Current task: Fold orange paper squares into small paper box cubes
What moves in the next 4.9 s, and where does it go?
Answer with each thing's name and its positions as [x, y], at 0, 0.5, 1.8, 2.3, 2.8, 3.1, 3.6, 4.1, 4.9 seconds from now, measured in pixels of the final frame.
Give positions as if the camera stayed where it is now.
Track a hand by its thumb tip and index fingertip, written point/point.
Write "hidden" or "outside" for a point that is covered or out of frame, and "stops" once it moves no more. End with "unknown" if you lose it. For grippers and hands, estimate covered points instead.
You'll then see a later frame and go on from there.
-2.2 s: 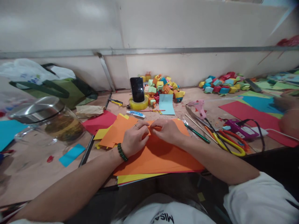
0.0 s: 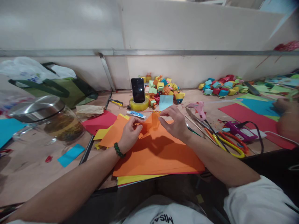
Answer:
folded orange paper: [151, 124] [150, 125] [153, 126] [153, 125] [149, 124] [150, 128] [150, 130] stops
left hand: [142, 125]/[141, 124] [147, 131]/[145, 129] [155, 135]/[150, 129] [150, 133]/[148, 122] [139, 128]/[140, 127] [138, 129]/[142, 133] [143, 135]/[147, 136] [140, 132]/[145, 134] [143, 132]/[148, 134]
right hand: [158, 118]/[159, 120] [152, 127]/[151, 129] [155, 128]/[158, 133] [155, 129]/[153, 131] [153, 131]/[149, 130] [158, 122]/[156, 124] [153, 127]/[151, 131] [154, 127]/[153, 130] [153, 130]/[150, 133]

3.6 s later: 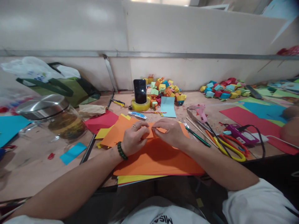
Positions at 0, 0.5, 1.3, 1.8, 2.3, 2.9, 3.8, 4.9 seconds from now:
folded orange paper: [151, 131] [150, 131] [152, 132] [150, 132] [150, 131] [151, 132] [152, 128] [158, 127]
left hand: [143, 135]/[148, 136] [141, 132]/[146, 134] [144, 132]/[149, 134] [143, 133]/[147, 135] [146, 135]/[150, 128] [147, 134]/[152, 131] [149, 131]/[149, 133] [157, 140]/[158, 124]
right hand: [154, 128]/[152, 131] [155, 128]/[154, 130] [154, 131]/[151, 133] [152, 136]/[149, 132] [156, 135]/[147, 124] [156, 132]/[148, 118] [152, 132]/[155, 129] [157, 128]/[161, 135]

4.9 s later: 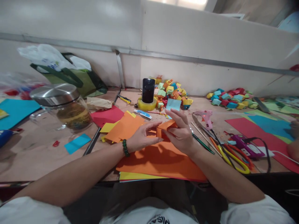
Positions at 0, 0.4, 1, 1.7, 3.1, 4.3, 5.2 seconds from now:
folded orange paper: [165, 128] [164, 128] [159, 130] [160, 128] [160, 131] [160, 132] [158, 131]
left hand: [163, 140]/[165, 125] [161, 140]/[164, 126] [155, 134]/[157, 130] [158, 136]/[160, 125] [152, 131]/[155, 133] [151, 131]/[154, 134] [153, 134]/[152, 125]
right hand: [164, 128]/[166, 136] [167, 129]/[166, 136] [160, 129]/[157, 132] [159, 128]/[160, 133] [159, 128]/[161, 132] [169, 132]/[165, 138] [171, 132]/[163, 131]

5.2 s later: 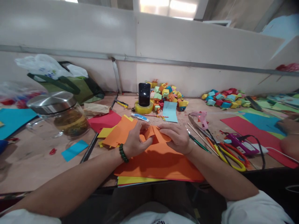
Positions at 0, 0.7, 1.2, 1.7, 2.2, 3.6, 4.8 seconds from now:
folded orange paper: [155, 133] [155, 134] [154, 135] [154, 135] [153, 135] [153, 136] [151, 127]
left hand: [150, 137]/[149, 128] [148, 134]/[154, 125] [148, 135]/[152, 121] [149, 136]/[151, 128] [148, 137]/[151, 132] [147, 134]/[152, 134] [147, 128]/[148, 128]
right hand: [168, 134]/[159, 134] [160, 136]/[157, 137] [158, 135]/[152, 131] [158, 138]/[151, 133] [160, 140]/[152, 134] [157, 133]/[154, 134] [156, 128]/[159, 131]

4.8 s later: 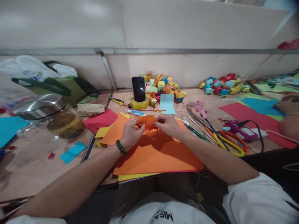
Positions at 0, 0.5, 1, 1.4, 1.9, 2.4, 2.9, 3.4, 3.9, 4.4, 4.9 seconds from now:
folded orange paper: [148, 123] [146, 124] [148, 127] [147, 127] [145, 127] [148, 130] [147, 130] [148, 129] [148, 131] [149, 128] [152, 127]
left hand: [143, 124]/[144, 124] [142, 125]/[143, 127] [148, 132]/[150, 132] [146, 126]/[147, 126] [148, 127]/[147, 128] [150, 127]/[147, 130] [150, 128]/[146, 132] [147, 134]/[150, 135] [147, 133]/[148, 137] [149, 131]/[149, 134] [149, 125]/[147, 128]
right hand: [153, 123]/[156, 125] [152, 129]/[149, 131] [152, 128]/[154, 127] [153, 122]/[149, 122] [151, 124]/[151, 131] [155, 117]/[152, 124] [153, 127]/[154, 131] [153, 131]/[151, 133] [151, 126]/[151, 128] [153, 129]/[153, 132] [153, 129]/[156, 132]

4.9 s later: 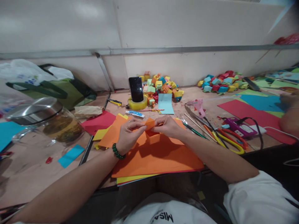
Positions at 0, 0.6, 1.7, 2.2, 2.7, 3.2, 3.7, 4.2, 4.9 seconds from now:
folded orange paper: [150, 128] [148, 129] [150, 130] [150, 132] stops
left hand: [147, 126]/[145, 129] [148, 129]/[148, 132] [151, 134]/[151, 120] [153, 140]/[154, 119] [148, 139]/[152, 120] [149, 139]/[155, 125] [150, 140]/[157, 127] [149, 141]/[156, 122] [150, 141]/[152, 119]
right hand: [151, 130]/[154, 133] [148, 129]/[151, 129] [149, 125]/[149, 127] [152, 126]/[152, 129] [151, 126]/[149, 129] [152, 127]/[151, 128] [151, 127]/[150, 131] [152, 127]/[152, 133] [152, 130]/[153, 133]

